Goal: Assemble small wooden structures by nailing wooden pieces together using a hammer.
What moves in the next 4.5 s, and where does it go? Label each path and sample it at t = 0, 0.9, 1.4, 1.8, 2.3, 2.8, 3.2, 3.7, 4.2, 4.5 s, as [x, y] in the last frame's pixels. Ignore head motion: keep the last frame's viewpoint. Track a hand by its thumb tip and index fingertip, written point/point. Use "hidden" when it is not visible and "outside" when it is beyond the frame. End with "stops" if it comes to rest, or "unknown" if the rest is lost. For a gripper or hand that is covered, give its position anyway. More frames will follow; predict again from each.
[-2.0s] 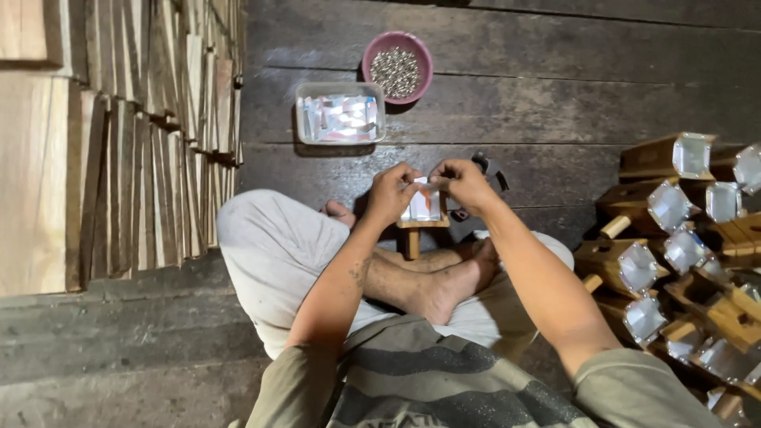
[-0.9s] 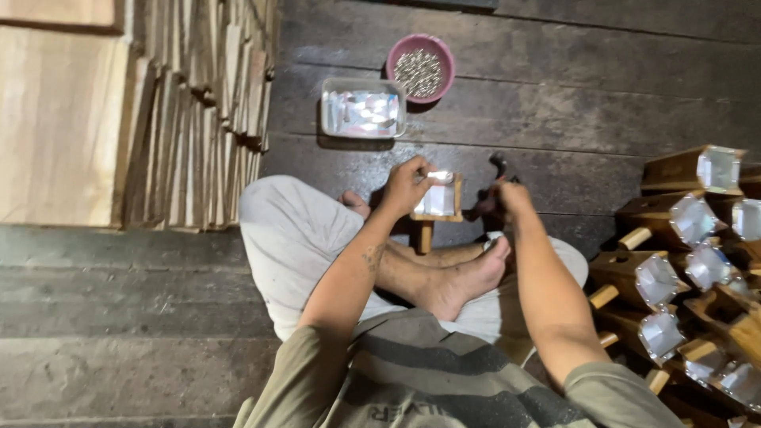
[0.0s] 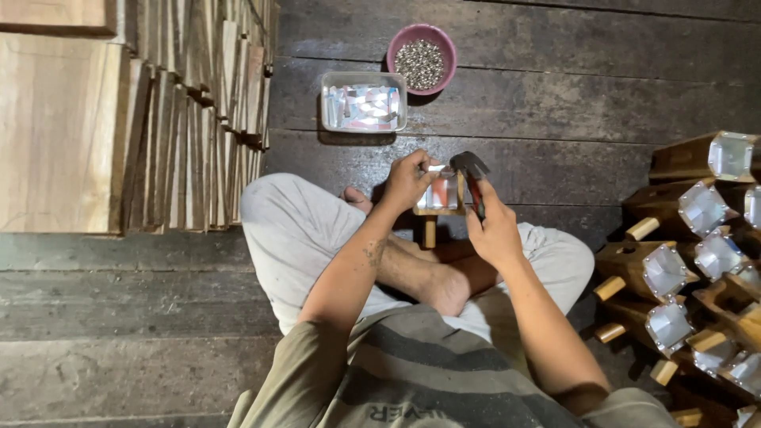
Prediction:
wooden box with peg and metal lining: [439, 193] [435, 198] [422, 195] [428, 197] [423, 192] [425, 192] [428, 195] stops
claw hammer with red and black handle: [473, 182] [455, 182] [478, 167] [462, 164] [475, 169] stops
left hand: [437, 177]/[426, 173] [426, 176]/[422, 174] [424, 175]/[409, 173] [433, 178]/[410, 177] [426, 173]/[408, 171] [427, 172]/[409, 171] stops
right hand: [474, 210]/[481, 183] [460, 218]/[464, 186] [468, 173]/[489, 166] [452, 172]/[468, 164] [457, 190]/[478, 176] [504, 418]/[510, 425] outside outside stops

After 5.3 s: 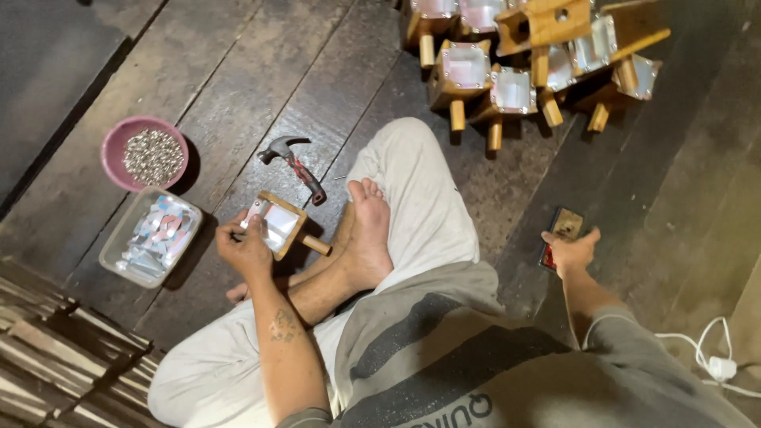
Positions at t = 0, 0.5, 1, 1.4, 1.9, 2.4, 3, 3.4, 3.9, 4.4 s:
right hand: [543, 235]/[593, 233] [534, 211]/[582, 206] [337, 177]/[340, 165] [333, 177]/[335, 170] [235, 144]/[219, 148] [177, 161]/[176, 159] [163, 160]/[153, 166] [233, 207]/[230, 203] [238, 226]/[241, 223] [251, 216]/[251, 211]

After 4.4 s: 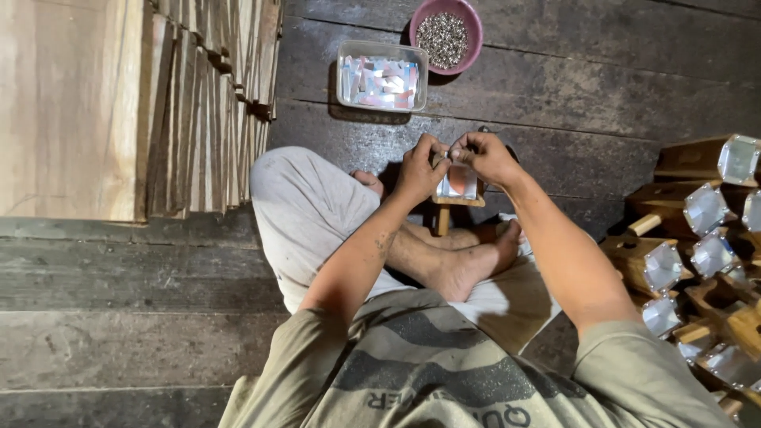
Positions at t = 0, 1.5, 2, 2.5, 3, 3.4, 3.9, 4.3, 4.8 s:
claw hammer with red and black handle: [487, 134] [494, 172] [481, 170] [469, 169] [531, 170] [520, 162] [529, 162] stops
small metal strip: hidden [458, 156] [458, 155] [456, 159] [455, 162] [469, 164] [467, 168] [468, 173] hidden
left hand: [446, 161]/[435, 150] [445, 161]/[435, 152] [442, 160]/[432, 152] [439, 160]/[432, 152] [441, 166]/[425, 146] [436, 163]/[444, 138] [442, 166]/[438, 166] [443, 148]/[447, 149] [443, 163]/[445, 161]
right hand: [448, 153]/[452, 151] [476, 198]/[501, 164] [469, 202]/[487, 171] [469, 202]/[481, 175] [508, 189]/[543, 165] [503, 171]/[524, 155] [499, 177]/[511, 157] [490, 164]/[495, 148] [461, 161]/[461, 161]

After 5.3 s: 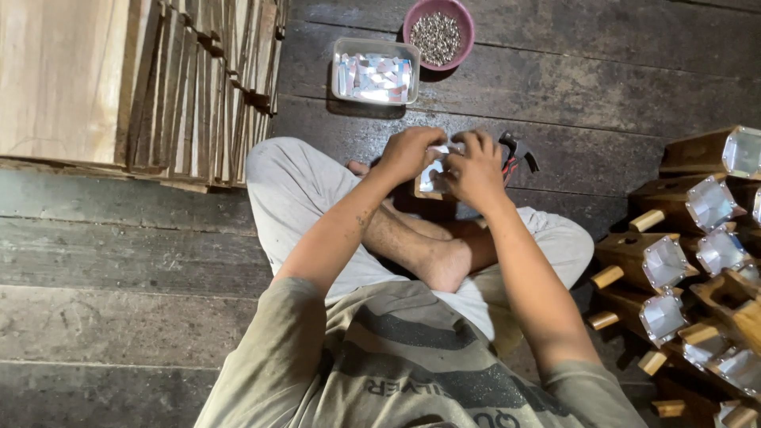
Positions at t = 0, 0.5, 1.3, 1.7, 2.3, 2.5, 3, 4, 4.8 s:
left hand: [439, 156]/[439, 147] [439, 157]/[445, 136] [440, 156]/[448, 138] [447, 157]/[455, 140] [449, 158]/[452, 143] [449, 158]/[451, 144] [447, 158]/[450, 145] [450, 156]/[458, 139] [454, 157]/[458, 141]
right hand: [445, 176]/[450, 168] [456, 171]/[459, 165] [459, 152]/[463, 149] [461, 152]/[464, 147] [477, 140]/[487, 134] [476, 141]/[488, 128] [472, 144]/[478, 149] [465, 145]/[470, 156] [498, 163]/[523, 162]

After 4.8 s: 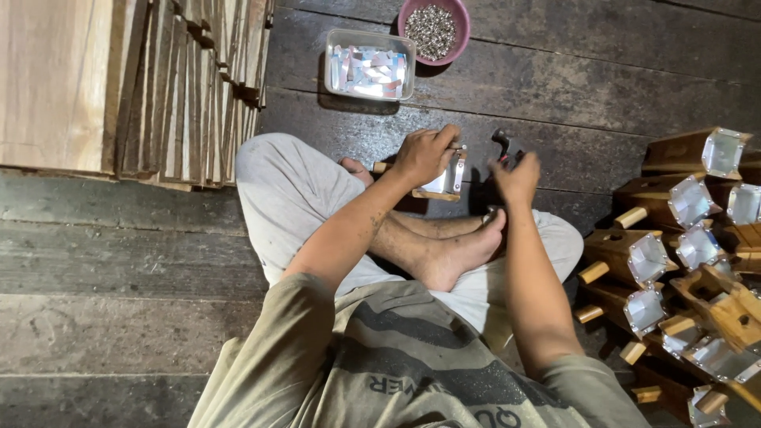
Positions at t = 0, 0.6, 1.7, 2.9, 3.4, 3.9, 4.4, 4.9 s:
claw hammer with red and black handle: [505, 153] [567, 158] [468, 131] [442, 120] [429, 119] [421, 121] [487, 146] [487, 147]
long steel nail: [457, 146] [457, 147] hidden hidden hidden hidden [439, 145] hidden
left hand: [451, 154]/[457, 139] [452, 153]/[447, 144] [437, 153]/[439, 136] [431, 154]/[427, 131] [434, 154]/[433, 140] [428, 151]/[431, 146] [441, 148]/[438, 145] [439, 153]/[439, 144]
right hand: [494, 160]/[518, 159] [526, 172]/[581, 153] [463, 153]/[468, 146] [444, 145]/[455, 129] [445, 149]/[447, 133] [444, 151]/[445, 137] [486, 161]/[531, 130] [478, 173]/[515, 145]

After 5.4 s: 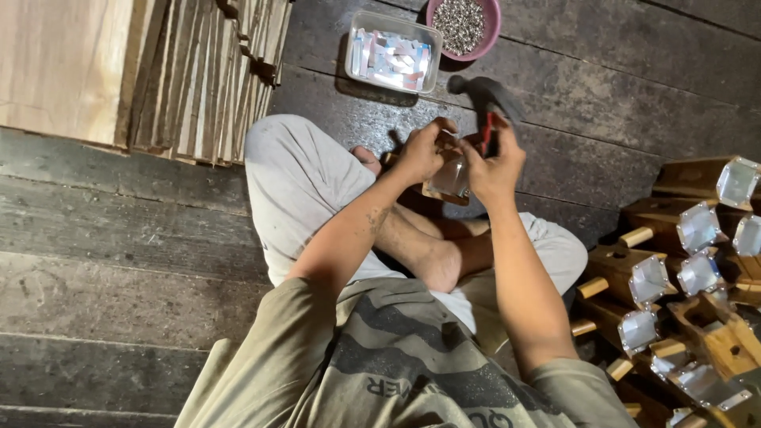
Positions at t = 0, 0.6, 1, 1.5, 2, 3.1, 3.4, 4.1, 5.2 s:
claw hammer with red and black handle: [487, 114] [524, 116] [506, 131] stops
left hand: [455, 153]/[458, 131] [458, 156]/[457, 138] [460, 155]/[459, 140] [462, 153]/[461, 141] [465, 154]/[464, 145] [463, 150]/[462, 143] [462, 150]/[460, 141] [460, 153]/[455, 147] [459, 152]/[454, 147]
right hand: [467, 139]/[488, 122] [500, 131]/[511, 133] [494, 52]/[508, 36] [457, 32]/[456, 32] [459, 26]/[463, 27] [493, 142]/[492, 133] [486, 146]/[484, 141] [474, 148]/[475, 147] [480, 141]/[484, 137]

